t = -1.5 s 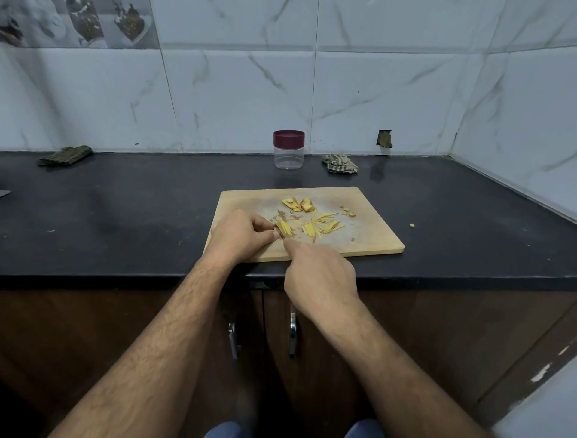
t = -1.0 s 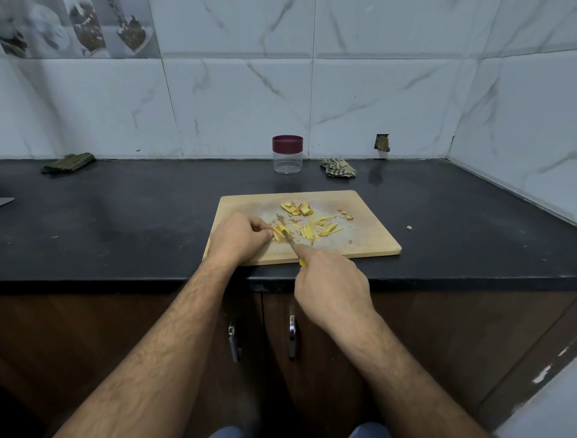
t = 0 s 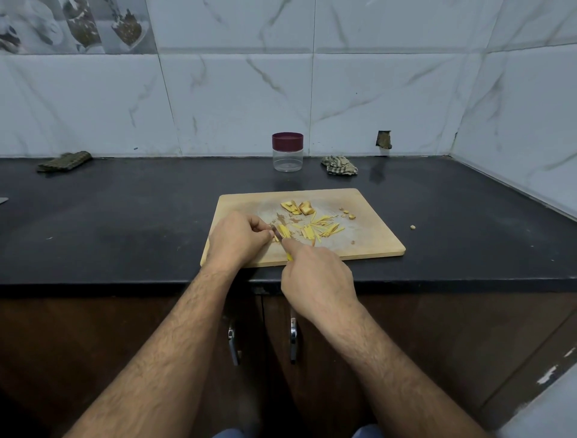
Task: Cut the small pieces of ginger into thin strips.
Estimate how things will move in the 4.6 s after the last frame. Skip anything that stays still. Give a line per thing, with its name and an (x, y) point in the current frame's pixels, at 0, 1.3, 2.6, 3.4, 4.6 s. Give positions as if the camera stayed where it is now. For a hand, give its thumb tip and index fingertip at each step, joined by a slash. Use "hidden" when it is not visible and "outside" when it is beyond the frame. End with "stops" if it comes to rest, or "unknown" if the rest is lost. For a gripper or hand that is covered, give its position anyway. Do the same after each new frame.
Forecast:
yellow-handled knife: (283, 244) (296, 252) (315, 243) (325, 212) (325, 213)
small ginger piece: (277, 234) (278, 234) (315, 230) hidden hidden
left hand: (269, 230)/(269, 235) (268, 227)/(270, 235) (250, 221)/(256, 216) (291, 202)/(290, 190) (269, 207)/(270, 220)
right hand: (293, 257)/(280, 229) (305, 265)/(293, 239) (327, 257)/(313, 220) (334, 229)/(328, 218) (335, 227)/(324, 207)

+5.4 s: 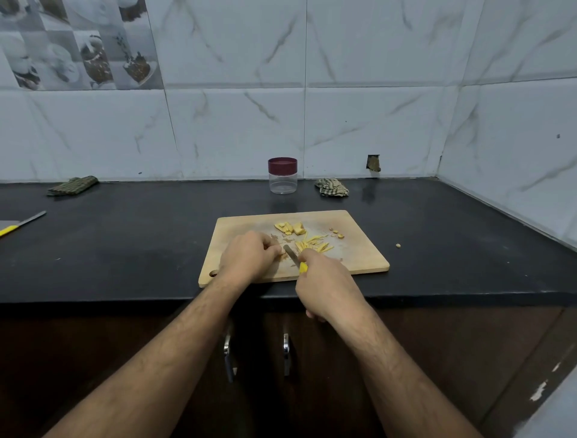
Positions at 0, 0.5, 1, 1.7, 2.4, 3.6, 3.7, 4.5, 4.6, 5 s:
right hand: (311, 277)/(295, 257) (308, 271)/(293, 247) (302, 279)/(288, 268) (306, 279)/(292, 255) (305, 280)/(291, 260) (313, 282)/(297, 255) (311, 277)/(296, 249) (306, 279)/(289, 256) (309, 278)/(291, 253) (311, 281)/(294, 254)

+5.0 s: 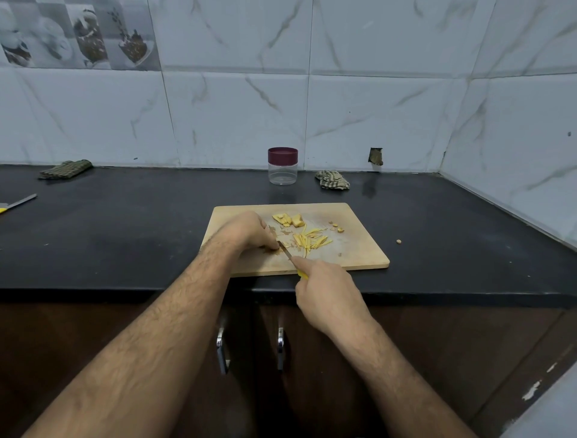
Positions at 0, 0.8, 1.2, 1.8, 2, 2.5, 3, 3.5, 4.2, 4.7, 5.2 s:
yellow-handled knife: (292, 259) (294, 263) (282, 255) (304, 242) (309, 225) (315, 229) (316, 229) (314, 230) (294, 255) (289, 251) (281, 248)
small ginger piece: hidden hidden hidden hidden (277, 218) (283, 218) (280, 219) (277, 228) (273, 243) stops
left hand: (280, 246)/(272, 244) (249, 224)/(255, 236) (247, 221)/(252, 231) (253, 223)/(256, 237) (262, 227)/(260, 233) (283, 209)/(283, 209) (280, 213)/(282, 211) (256, 224)/(261, 227) (261, 242)/(269, 237) (267, 243)/(271, 244) (270, 244)/(272, 244)
right hand: (308, 275)/(292, 246) (308, 270)/(293, 242) (296, 262)/(278, 235) (316, 254)/(306, 232) (318, 241)/(312, 219) (322, 241)/(312, 223) (321, 238)/(312, 222) (314, 239)/(308, 220) (302, 266)/(293, 245) (299, 262)/(286, 244) (293, 265)/(280, 249)

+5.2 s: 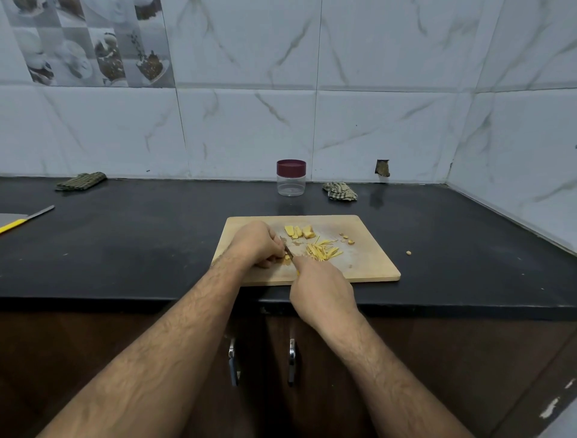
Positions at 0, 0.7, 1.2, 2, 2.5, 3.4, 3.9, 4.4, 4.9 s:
yellow-handled knife: (293, 259) (299, 274) (295, 264) (300, 276) (295, 265) (297, 275) (295, 265) stops
right hand: (306, 276)/(292, 260) (310, 295)/(298, 276) (303, 276)/(292, 260) (309, 288)/(297, 267) (302, 276)/(291, 258) (307, 292)/(294, 276) (305, 280)/(292, 255) (303, 279)/(289, 256) (301, 278)/(288, 260)

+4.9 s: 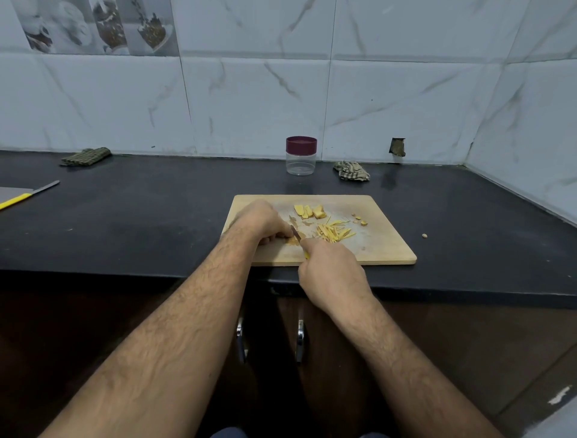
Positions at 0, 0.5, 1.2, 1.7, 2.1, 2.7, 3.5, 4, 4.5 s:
yellow-handled knife: (302, 244) (306, 247) (319, 259) (291, 242) (324, 241) (329, 235) (341, 228) (339, 226) (334, 226)
small ginger piece: (293, 238) (296, 235) (296, 231) (295, 231) (327, 233) hidden hidden hidden hidden
left hand: (294, 234)/(283, 235) (293, 239)/(286, 234) (297, 240)/(289, 237) (261, 219)/(265, 229) (261, 218)/(265, 229) (263, 219)/(267, 230) (294, 199)/(294, 194) (302, 207)/(298, 207) (287, 205)/(287, 206)
right hand: (312, 258)/(298, 240) (319, 263)/(304, 249) (332, 277)/(318, 247) (302, 259)/(287, 221) (334, 263)/(322, 229) (338, 249)/(327, 222) (347, 235)/(336, 217) (343, 233)/(340, 216) (338, 235)/(332, 217)

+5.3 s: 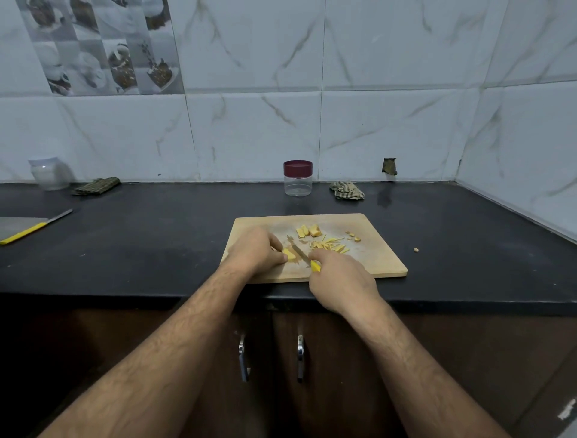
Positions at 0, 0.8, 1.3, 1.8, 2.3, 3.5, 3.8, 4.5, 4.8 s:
yellow-handled knife: (309, 261) (301, 258) (308, 254) (301, 256) (298, 259) (298, 260) (305, 267) (300, 263) (294, 254)
right hand: (320, 271)/(308, 246) (313, 270)/(299, 250) (317, 265)/(306, 247) (314, 268)/(298, 247) (312, 269)/(296, 256) (308, 268)/(295, 248) (319, 285)/(302, 263) (309, 272)/(297, 245) (305, 272)/(291, 256)

